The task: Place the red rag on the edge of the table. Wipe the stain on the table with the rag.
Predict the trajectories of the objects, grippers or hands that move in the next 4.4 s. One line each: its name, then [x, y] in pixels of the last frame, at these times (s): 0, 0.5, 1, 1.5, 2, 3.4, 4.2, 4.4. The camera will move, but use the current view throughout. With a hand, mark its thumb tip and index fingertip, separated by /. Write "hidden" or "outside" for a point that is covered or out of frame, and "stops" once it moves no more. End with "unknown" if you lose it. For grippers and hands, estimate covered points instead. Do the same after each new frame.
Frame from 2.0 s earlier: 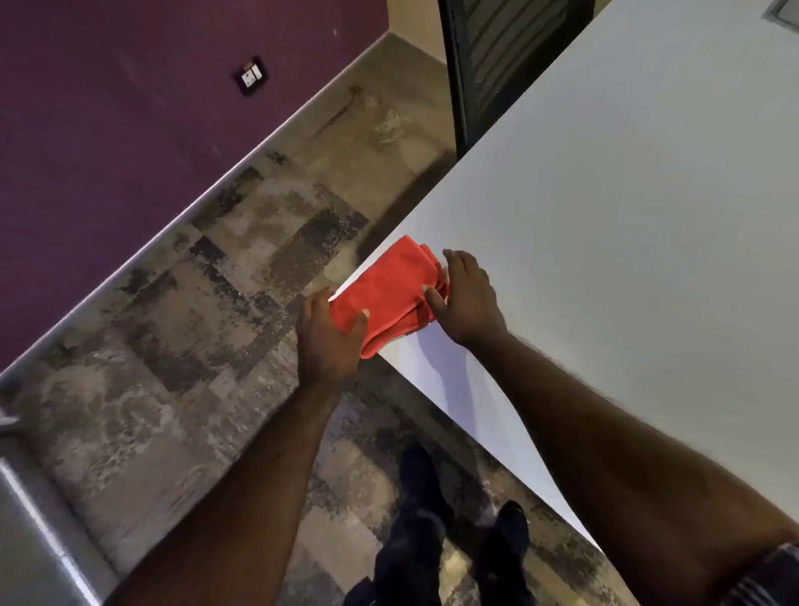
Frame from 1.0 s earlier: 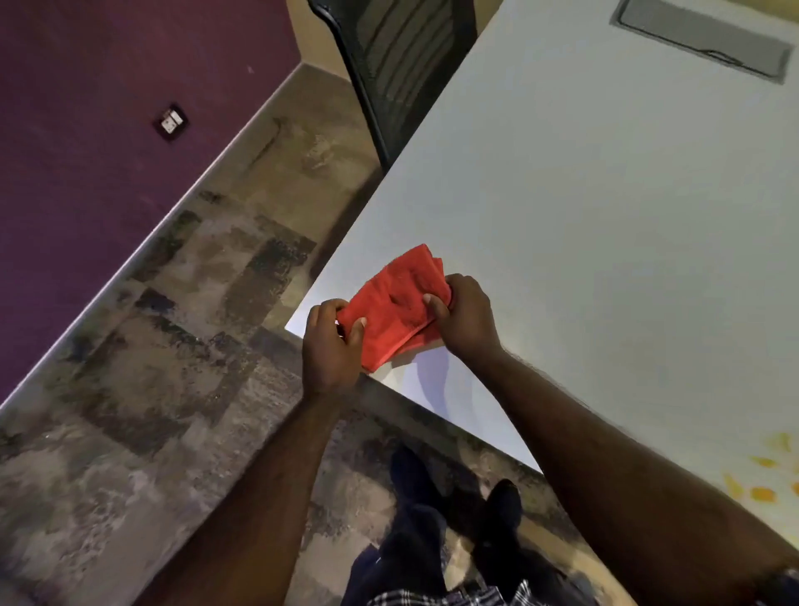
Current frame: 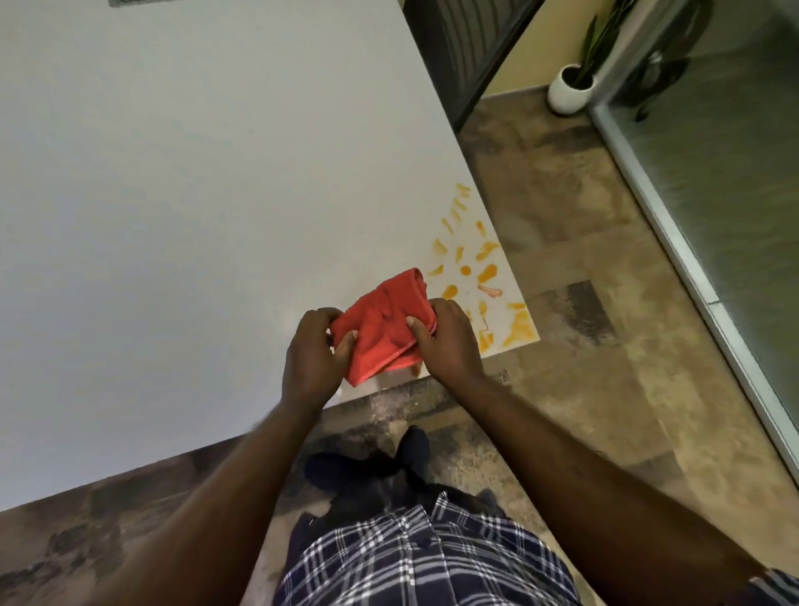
red rag: [383, 326] [429, 328] [418, 331] [418, 326] [410, 330] [462, 344] [445, 354] [438, 356]
left hand: [352, 333]/[344, 320] [399, 336]/[389, 324] [386, 336]/[365, 318] [349, 352]/[334, 321] [344, 350]/[330, 318] [342, 353]/[323, 321] stops
right hand: [412, 316]/[420, 313] [456, 317]/[464, 315] [442, 328]/[467, 299] [404, 365]/[388, 323] [387, 363]/[379, 324] [421, 343]/[443, 315] [409, 359]/[442, 336] [401, 362]/[435, 339]

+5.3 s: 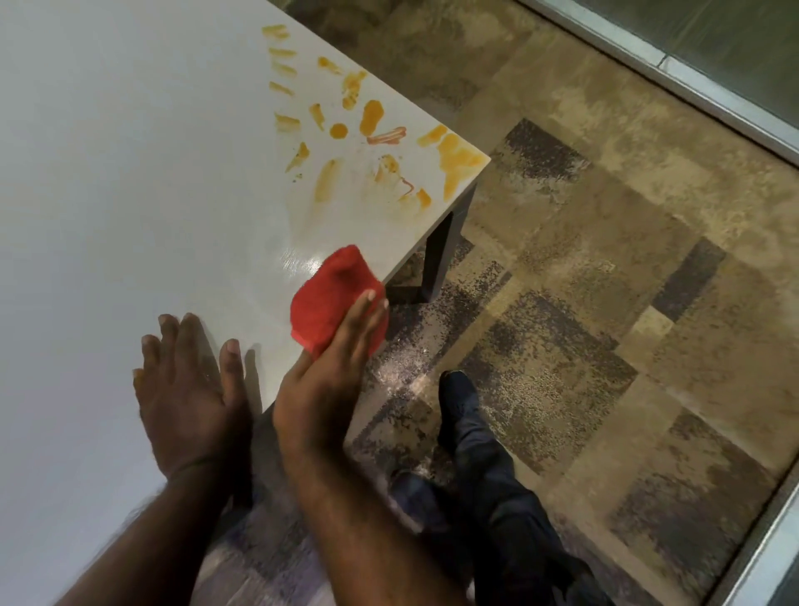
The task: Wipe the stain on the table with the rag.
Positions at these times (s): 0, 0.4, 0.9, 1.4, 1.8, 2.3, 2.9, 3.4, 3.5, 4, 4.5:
red rag: [337, 301] [396, 249] [419, 228] [411, 235] [430, 215] [451, 189] [475, 163] [463, 183] [486, 157] [484, 144] [455, 178]
left hand: [224, 345]/[184, 319] [222, 346]/[183, 319] [224, 345]/[186, 314] [283, 283]/[246, 244] [288, 281]/[253, 243] [285, 283]/[251, 241] [286, 282]/[250, 242] [293, 283]/[245, 239] [294, 283]/[244, 241] [300, 281]/[241, 241] [307, 281]/[241, 242]
right hand: [314, 339]/[373, 291] [364, 288]/[412, 266] [394, 258]/[436, 240] [377, 274]/[419, 251] [404, 240]/[446, 223] [424, 212]/[463, 201] [450, 187]/[487, 180] [438, 206]/[473, 190] [457, 185]/[485, 171] [473, 171]/[479, 150] [425, 205]/[482, 180]

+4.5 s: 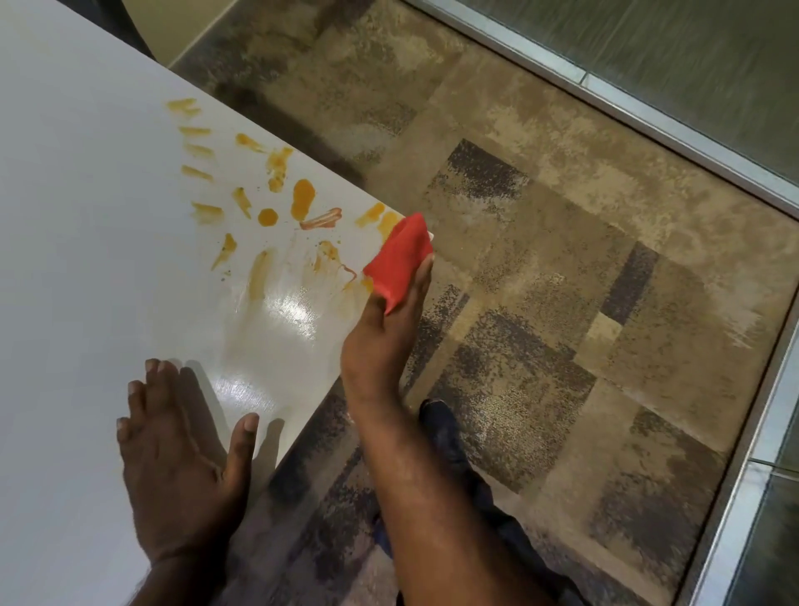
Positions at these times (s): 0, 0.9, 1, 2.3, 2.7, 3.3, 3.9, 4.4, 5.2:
red rag: [399, 260] [368, 174] [345, 159] [341, 170] [348, 175] [360, 175] [260, 109] [250, 90] [385, 161]
left hand: [246, 409]/[165, 364] [254, 405]/[181, 365] [259, 402]/[187, 366] [257, 406]/[169, 364] [256, 409]/[166, 364] [180, 349]/[86, 309] [171, 240]/[97, 207] [176, 243]/[90, 203] [143, 272]/[63, 234]
right hand: [371, 292]/[427, 258] [359, 163]/[354, 181] [339, 150]/[340, 171] [341, 169]/[343, 190] [336, 164]/[340, 188] [344, 161]/[345, 186] [247, 96]/[254, 121] [245, 81]/[251, 98] [382, 168]/[375, 170]

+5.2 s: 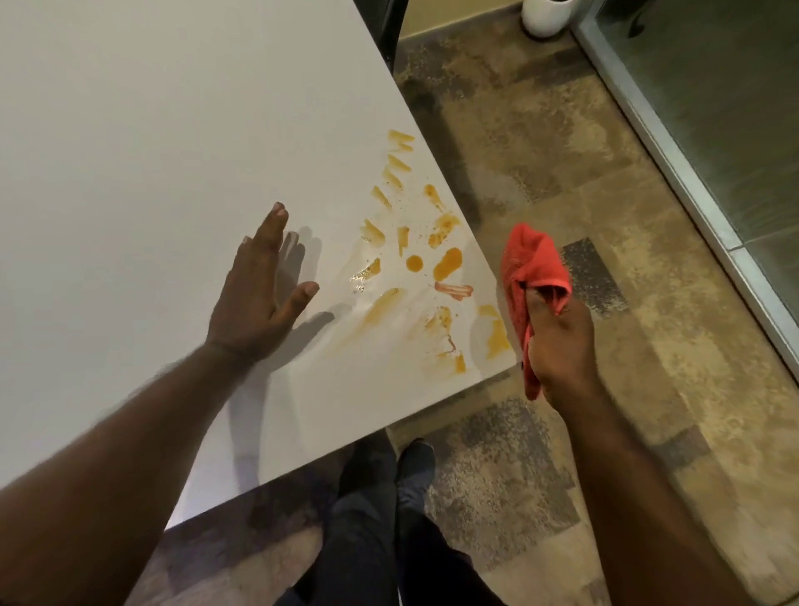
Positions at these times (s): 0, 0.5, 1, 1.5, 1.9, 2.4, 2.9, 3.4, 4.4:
red rag: [533, 281] [399, 396] [388, 390] [493, 337] [478, 317] [402, 357] [475, 293] [361, 347] [463, 295]
left hand: [315, 273]/[276, 210] [251, 354]/[226, 299] [249, 360]/[230, 305] [252, 361]/[236, 306] [257, 364]/[239, 304] [260, 366]/[239, 307] [258, 363]/[237, 304] [258, 365]/[239, 307] [256, 364]/[244, 310]
right hand: [528, 288]/[519, 279] [344, 410]/[380, 353] [337, 387]/[385, 346] [454, 328]/[498, 293] [421, 293]/[453, 253] [346, 366]/[369, 308] [432, 275]/[455, 234] [302, 349]/[333, 294] [416, 275]/[456, 243]

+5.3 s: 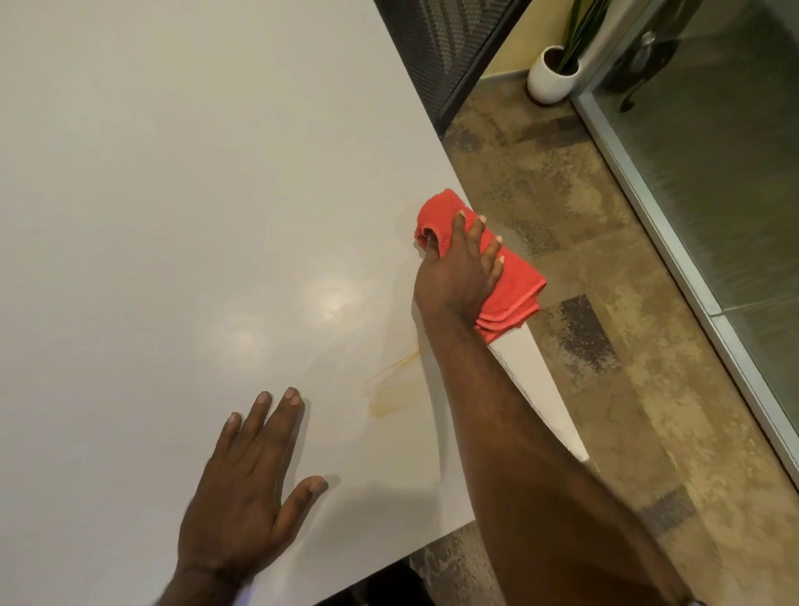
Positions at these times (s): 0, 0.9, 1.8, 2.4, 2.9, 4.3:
red rag: [478, 264] [461, 257] [444, 363] [405, 413] [492, 410] [400, 295]
right hand: [427, 237]/[465, 211] [409, 247]/[437, 208] [396, 354]/[420, 308] [350, 405]/[376, 354] [446, 382]/[479, 346] [353, 277]/[383, 241]

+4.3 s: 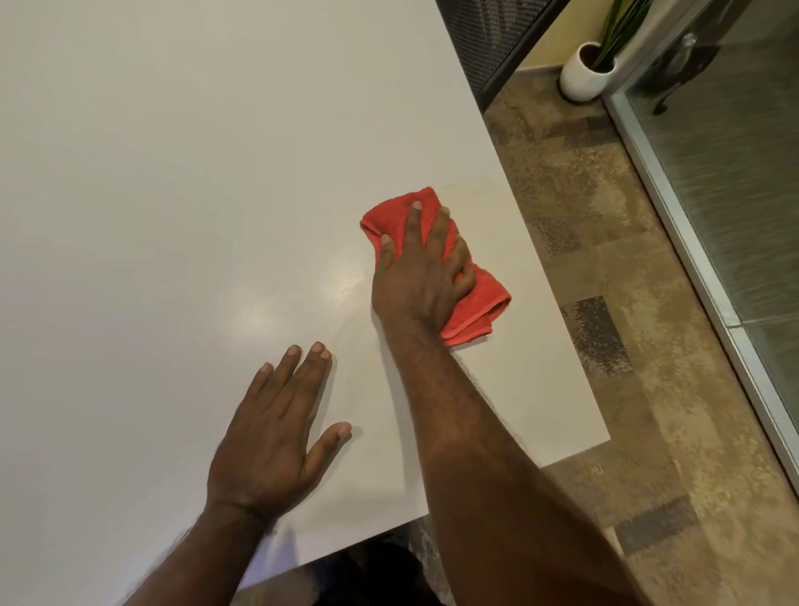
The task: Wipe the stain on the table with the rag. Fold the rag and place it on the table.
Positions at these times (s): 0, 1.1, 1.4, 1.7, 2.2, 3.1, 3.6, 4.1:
red rag: [433, 264] [393, 437] [410, 445] [499, 419] [533, 314] [438, 250] [387, 393] [396, 496]
left hand: [347, 418]/[326, 352] [347, 435]/[318, 353] [350, 430]/[314, 351] [346, 425]/[313, 350] [349, 424]/[322, 353] [351, 425]/[319, 353] [230, 449]/[237, 375] [298, 507]/[329, 490]
right hand: [388, 241]/[421, 208] [337, 432]/[370, 374] [356, 432]/[389, 381] [456, 388]/[489, 351] [491, 282]/[524, 254] [393, 236]/[405, 203] [333, 412]/[329, 343] [323, 558]/[292, 457]

